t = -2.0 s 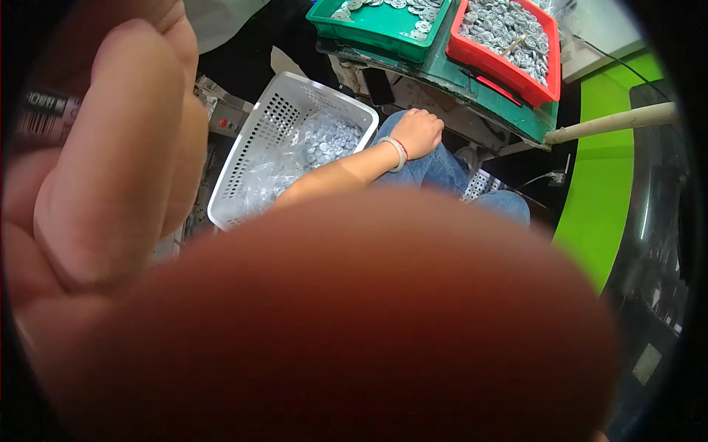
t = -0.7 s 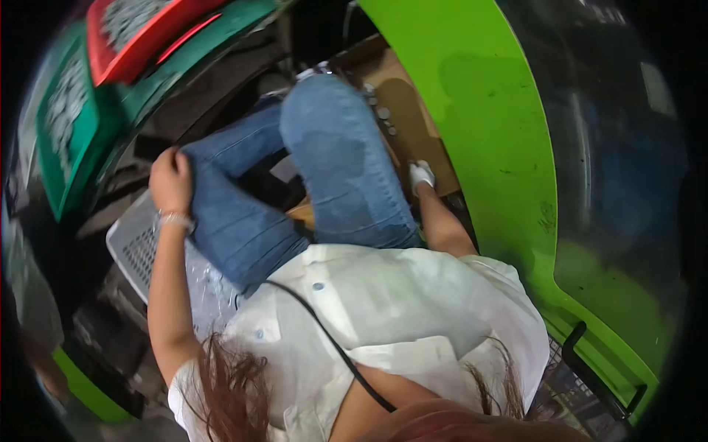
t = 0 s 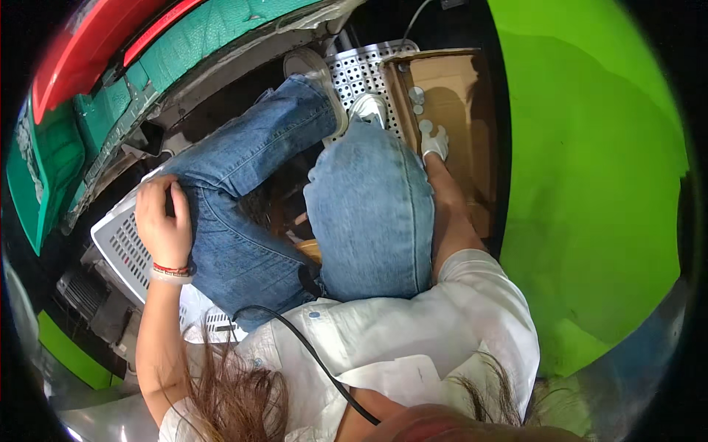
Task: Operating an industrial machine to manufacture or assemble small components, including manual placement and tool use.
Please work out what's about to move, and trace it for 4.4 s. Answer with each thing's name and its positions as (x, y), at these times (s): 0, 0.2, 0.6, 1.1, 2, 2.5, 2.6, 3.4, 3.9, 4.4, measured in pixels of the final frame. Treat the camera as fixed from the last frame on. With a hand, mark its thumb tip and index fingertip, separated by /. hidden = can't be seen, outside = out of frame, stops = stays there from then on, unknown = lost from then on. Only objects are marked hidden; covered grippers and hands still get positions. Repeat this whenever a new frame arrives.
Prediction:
grey grooved plastic disc: hidden hidden hidden hidden hidden hidden hidden (223, 264) (216, 247) (147, 287)
left hand: (174, 186)/(172, 180) (174, 186)/(174, 180) (174, 187)/(174, 182) (188, 181)/(184, 175) (189, 175)/(184, 170) (186, 191)/(186, 178) (206, 227)/(197, 211) (182, 268)/(192, 217) (170, 249)/(180, 206) (187, 286)/(119, 294)
right hand: (426, 129)/(442, 127) (428, 119)/(435, 119) (424, 92)/(425, 94) (422, 92)/(429, 94) (457, 105)/(455, 104) (458, 169)/(465, 158) (486, 208)/(492, 195) (192, 274)/(173, 251) (182, 257)/(167, 226) (180, 210)/(173, 130)

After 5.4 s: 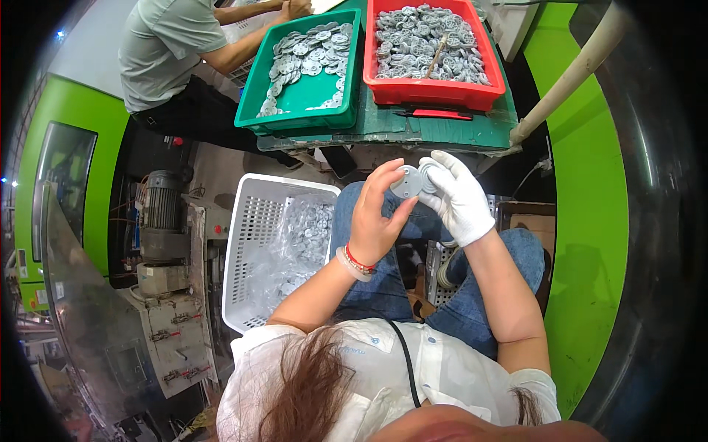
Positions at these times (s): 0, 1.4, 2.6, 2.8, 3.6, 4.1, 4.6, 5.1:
grey grooved plastic disc: (406, 182) hidden (400, 186) (401, 186) (396, 180) (378, 170) (350, 171) (339, 171)
grey grooved plastic disc: (430, 178) (434, 175) (432, 176) (432, 175) (435, 181) (372, 208) (334, 201) (327, 200)
right hand: (436, 169)/(435, 155) (446, 163)/(432, 155) (471, 156)/(428, 148) (472, 153)/(426, 148) (444, 170)/(429, 159) (447, 113)/(450, 94) (434, 67)/(439, 66) (459, 97)/(458, 76)

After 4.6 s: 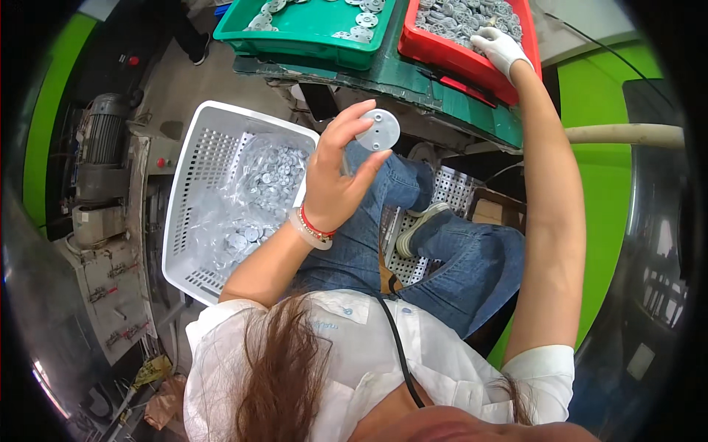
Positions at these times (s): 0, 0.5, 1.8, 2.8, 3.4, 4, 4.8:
grey grooved plastic disc: (377, 129) (363, 126) hidden (378, 126) (429, 159) (455, 154) (439, 164)
grey grooved plastic disc: (346, 164) (336, 160) hidden (348, 161) (389, 200) (388, 177) (394, 159)
thin brass rod tool: (491, 27) (505, 54) (422, 158) (521, 68) hidden hidden hidden
left hand: (385, 156)/(367, 120) (371, 151)/(352, 111) unknown
right hand: (473, 40)/(475, 41) (516, 92)/(520, 70) (461, 188)/(463, 177) (523, 116)/(528, 105) (452, 165)/(440, 148) (476, 162)/(463, 151) (460, 168)/(449, 158)

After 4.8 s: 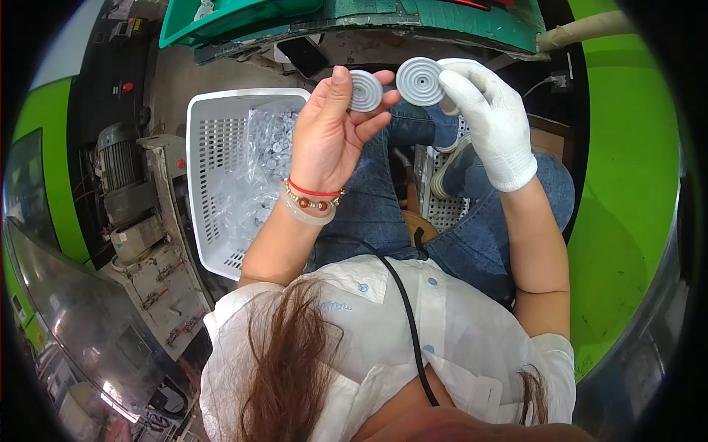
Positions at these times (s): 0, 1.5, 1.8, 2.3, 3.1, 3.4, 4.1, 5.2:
grey grooved plastic disc: (420, 82) (441, 96) (443, 103) (476, 113) (474, 126) (475, 109) (450, 101) (445, 105)
grey grooved plastic disc: (362, 91) (382, 102) (377, 99) (412, 103) (410, 109) (410, 103) (389, 118) (397, 125)
left hand: (333, 72)/(362, 77) (309, 84)/(376, 63) (379, 99)/(382, 67) (436, 76)/(448, 76) (438, 91)/(455, 88) (387, 63)/(442, 70) (427, 107)/(426, 98) (432, 118)/(422, 107)
right hand: (446, 79)/(434, 72) (458, 94)/(459, 85) (463, 100)/(461, 92) (482, 141)/(476, 125) (480, 166)/(476, 137) (474, 146)/(476, 130) (466, 125)/(462, 101) (462, 111)/(464, 98)

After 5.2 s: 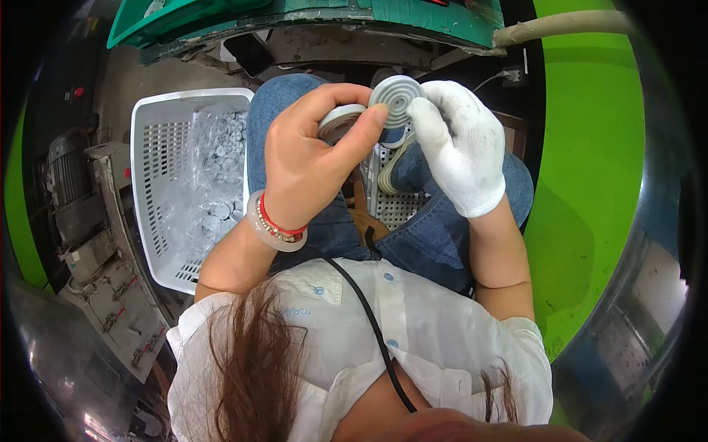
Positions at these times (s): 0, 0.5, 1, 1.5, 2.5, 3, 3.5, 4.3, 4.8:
grey grooved plastic disc: (396, 101) (420, 83) (322, 117) (204, 219) hidden hidden hidden hidden hidden
grey grooved plastic disc: (343, 123) (351, 101) (324, 104) (204, 215) hidden hidden hidden hidden hidden
green sliding machine door with window and black handle: (647, 221) (647, 221) (647, 221) (647, 221) (647, 221) (647, 221) (634, 363) hidden hidden
left hand: (382, 115)/(371, 103) (285, 66)/(373, 73) (291, 68)/(319, 78) (194, 204)/(199, 204) (217, 225)/(213, 220) (312, 93)/(308, 81) (356, 106)/(355, 96) (357, 67)/(362, 54) outside
right hand: (414, 106)/(416, 93) (443, 74)/(426, 82) (387, 135)/(382, 115) (422, 80)/(408, 66) (531, 330)/(538, 327) outside outside unknown

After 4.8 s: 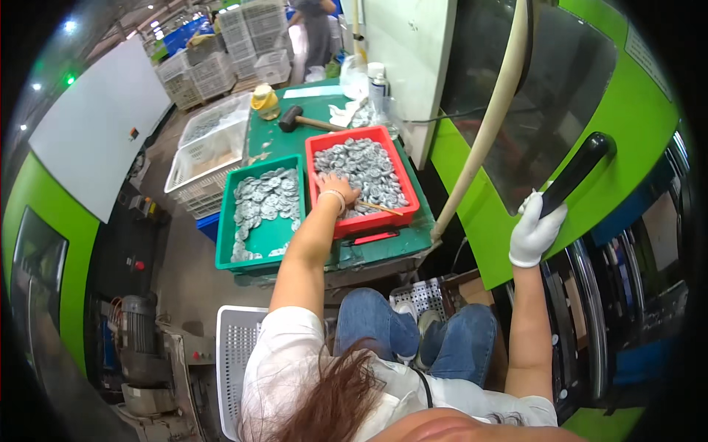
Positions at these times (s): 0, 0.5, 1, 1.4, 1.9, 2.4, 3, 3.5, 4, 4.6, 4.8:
green sliding machine door with window and black handle: (533, 122) (528, 156) (521, 162) (520, 163) (513, 173) (513, 176) (517, 176) (518, 277) stops
handful of small round metal inserts: hidden hidden (335, 174) (332, 176) (336, 176) (343, 183) (371, 188) (441, 314) (439, 323) (467, 353) (493, 357)
left hand: (359, 193)/(343, 178) (350, 162)/(342, 158) (335, 161)/(337, 167) (311, 159)/(337, 153) (317, 155)/(346, 155) (345, 189)/(345, 178) (373, 194)/(375, 182) (453, 322)/(463, 292) (445, 327)/(445, 311) (458, 347)/(465, 337) (487, 350)/(494, 341)
right hand: (538, 196)/(547, 187) (540, 192)/(545, 185) (541, 193)/(550, 182) (540, 194)/(548, 182) (540, 194)/(542, 193) (539, 195)/(541, 199) (538, 187)/(547, 187) (462, 307)/(457, 296) (469, 321)/(461, 314) (479, 378)/(477, 353) (496, 378)/(505, 350)

